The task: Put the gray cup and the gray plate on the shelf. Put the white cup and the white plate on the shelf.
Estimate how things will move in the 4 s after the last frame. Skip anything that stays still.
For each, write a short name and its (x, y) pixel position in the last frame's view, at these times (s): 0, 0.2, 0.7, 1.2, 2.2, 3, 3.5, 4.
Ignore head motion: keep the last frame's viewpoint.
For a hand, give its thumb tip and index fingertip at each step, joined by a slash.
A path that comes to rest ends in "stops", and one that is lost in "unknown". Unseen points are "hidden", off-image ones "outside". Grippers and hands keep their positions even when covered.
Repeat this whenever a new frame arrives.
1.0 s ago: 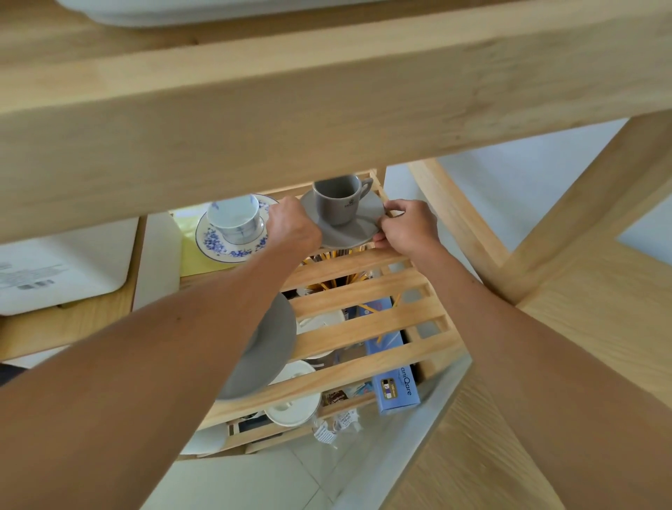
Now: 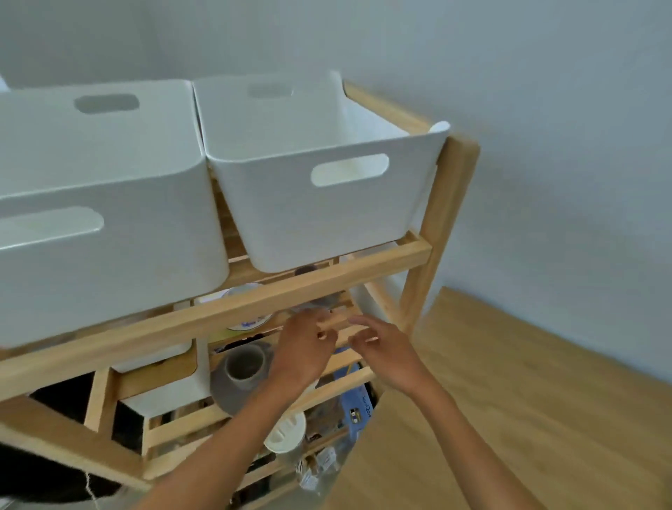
white cup: hidden outside outside outside outside (401, 370) (335, 351) (326, 342)
white saucer: hidden outside outside outside outside (398, 395) (339, 369) (331, 358)
left hand: (334, 326)/(334, 315) (387, 356)/(384, 340) (657, 476)/(633, 440) outside (668, 505)/(664, 474) (370, 401)/(365, 371) (313, 374)/(310, 355) (317, 365)/(310, 349)
right hand: (351, 336)/(342, 319) (414, 361)/(402, 337) outside outside outside (438, 405)/(439, 374) (368, 367)/(369, 343) (360, 353)/(353, 331)

